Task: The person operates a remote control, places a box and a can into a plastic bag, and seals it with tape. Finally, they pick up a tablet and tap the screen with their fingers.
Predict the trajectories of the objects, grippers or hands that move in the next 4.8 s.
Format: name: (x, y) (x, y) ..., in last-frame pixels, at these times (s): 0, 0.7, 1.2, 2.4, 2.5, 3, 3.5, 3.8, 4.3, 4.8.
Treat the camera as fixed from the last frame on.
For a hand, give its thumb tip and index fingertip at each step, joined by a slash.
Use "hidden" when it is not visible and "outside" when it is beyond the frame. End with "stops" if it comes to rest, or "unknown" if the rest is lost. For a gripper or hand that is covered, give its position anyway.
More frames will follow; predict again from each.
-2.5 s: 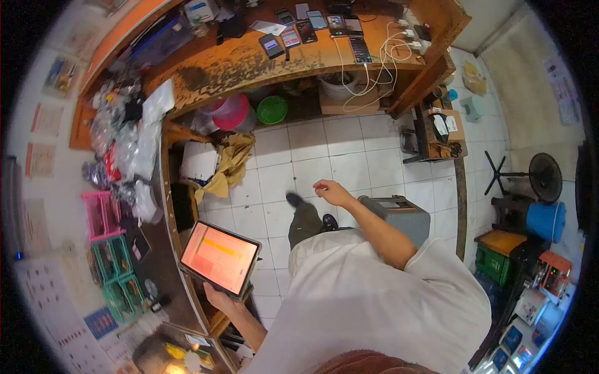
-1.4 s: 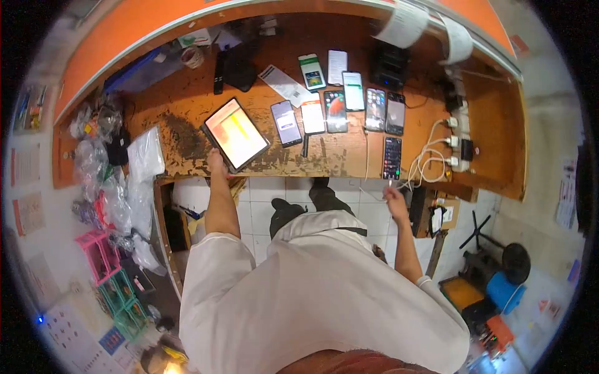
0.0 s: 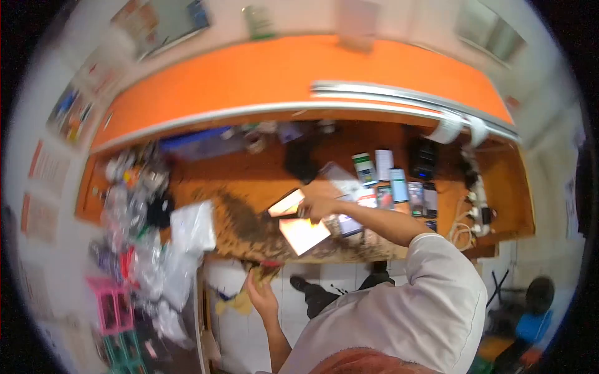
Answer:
black remote control: (290, 216) (533, 103) (513, 78) (502, 87) stops
left hand: (270, 282)/(255, 275) (526, 130)/(523, 114) (444, 64)/(438, 62) (441, 59)/(435, 60) stops
right hand: (313, 224)/(302, 217) (528, 110)/(524, 104) (512, 76)/(509, 77) (502, 81)/(498, 82) stops

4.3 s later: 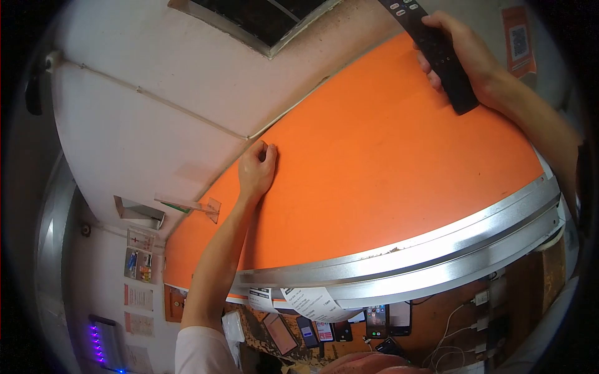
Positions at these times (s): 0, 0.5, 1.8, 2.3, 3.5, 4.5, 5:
black remote control: (435, 51) (435, 51) (409, 46) (408, 48) (399, 50) (353, 177) (307, 300)
left hand: (273, 144)/(267, 158) (273, 144)/(267, 158) (273, 144)/(266, 158) (273, 144)/(266, 158) (274, 144)/(267, 159) (190, 354)/(190, 351) outside
right hand: (420, 17)/(421, 46) (421, 18)/(421, 47) (426, 71)/(385, 31) (427, 72)/(384, 33) (425, 77)/(381, 33) (388, 144)/(380, 97) (247, 368)/(246, 359)

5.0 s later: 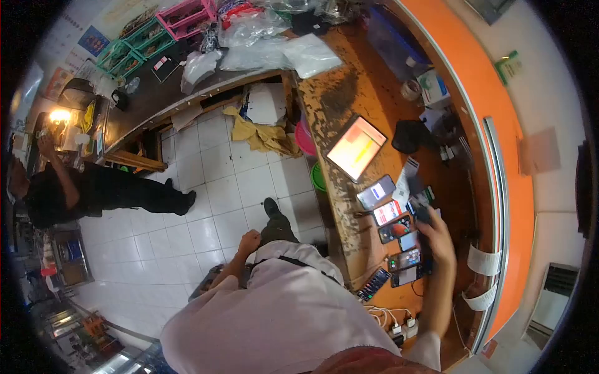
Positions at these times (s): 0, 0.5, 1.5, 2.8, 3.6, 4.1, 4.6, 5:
black remote control: (418, 198) (360, 89) stops
clear plastic bag: hidden hidden (297, 66) (201, 56) (125, 160) (104, 216) (109, 199) (119, 207)
left hand: (260, 235)/(258, 235) (179, 215)/(182, 216) (198, 136)/(201, 138) (185, 76)/(195, 75) (91, 202)/(95, 189) (89, 255)/(93, 240) (95, 224)/(102, 209) (84, 250)/(89, 224)
right hand: (420, 225)/(418, 208) (325, 78)/(332, 75) (295, 60)/(300, 58) (207, 46)/(206, 47) (145, 161)/(146, 163) (120, 193)/(121, 195) (121, 178)/(117, 195) (127, 175)/(128, 178)

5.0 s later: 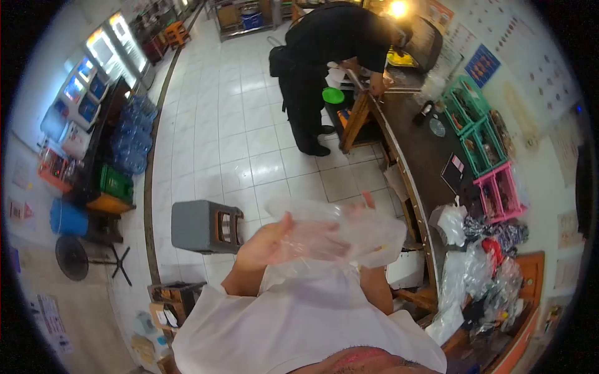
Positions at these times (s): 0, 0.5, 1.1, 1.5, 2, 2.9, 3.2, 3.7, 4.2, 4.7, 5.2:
clear plastic bag: (342, 234) (329, 215) (343, 252) (338, 230) (342, 235) (346, 225) (349, 215) (397, 216) (423, 194) (449, 141) (426, 161)
left hand: (288, 214)/(332, 224) (259, 191)/(291, 178) (314, 213)/(350, 215) (272, 187)/(304, 190) (341, 238)/(337, 235) (326, 214)/(321, 208) (310, 197)/(309, 197) (371, 201)/(374, 194) (401, 185)/(398, 191) (431, 124)/(426, 128) (439, 167)/(438, 169)
right hand: (369, 206)/(363, 195) (383, 206)/(381, 198) (342, 237)/(331, 228) (371, 229)/(367, 230) (328, 240)/(332, 241) (355, 230)/(354, 230) (369, 234)/(367, 233) (414, 228)/(415, 222) (409, 226)/(408, 220) (463, 183)/(465, 192) (461, 181)/(458, 187)

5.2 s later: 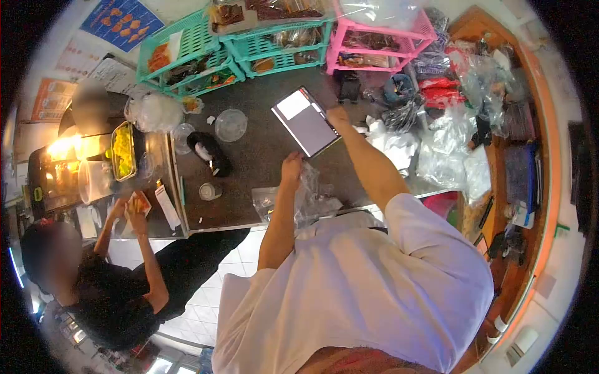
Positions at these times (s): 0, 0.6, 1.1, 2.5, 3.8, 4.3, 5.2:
clear plastic bag: (298, 199) (302, 189) (321, 183) (306, 180) (314, 182) (314, 182) (302, 189)
black tablet with red and white window on screen: (306, 122) (298, 121) (342, 79) (345, 87) stops
left hand: (301, 158)/(300, 151) (302, 152)/(304, 146) (321, 164)/(322, 148) (293, 176)/(286, 157) (389, 165)/(373, 144) (375, 179)/(371, 178) (265, 194)/(258, 190)
right hand: (325, 107)/(331, 108) (310, 104)/(312, 106) (356, 66)/(355, 62) (342, 216)/(331, 198) (412, 156)/(405, 154) (388, 177)/(395, 151) (302, 196)/(300, 192)

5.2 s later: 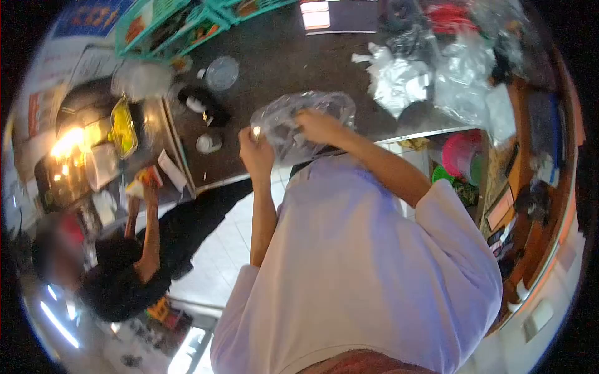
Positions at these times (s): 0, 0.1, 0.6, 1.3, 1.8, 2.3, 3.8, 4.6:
clear plastic bag: (301, 123) (297, 126) (295, 125) (285, 125) (285, 125) (285, 125) (236, 136) (264, 125)
bundle of wrapped black cutlery: (412, 45) (412, 45) (414, 41) (360, 61) (342, 94) hidden hidden hidden
wrapped black plastic spoon: hidden hidden hidden (412, 35) (421, 35) (468, 50) hidden hidden
small can: (209, 143) (209, 143) (209, 143) (209, 143) (209, 143) hidden (257, 132) (298, 115)
left hand: (259, 133)/(252, 129) (259, 136)/(246, 129) (251, 139)/(241, 132) (376, 50)/(371, 49) (360, 85)/(354, 84) (372, 85)/(354, 68) (210, 166)/(207, 156) (216, 156)/(212, 145)
right hand: (302, 130)/(299, 126) (297, 132)/(294, 124) (426, 43)/(432, 46) (414, 42)/(412, 41) (428, 54)/(429, 54) (462, 71)/(463, 71) (252, 143)/(236, 133) (287, 123)/(289, 104)

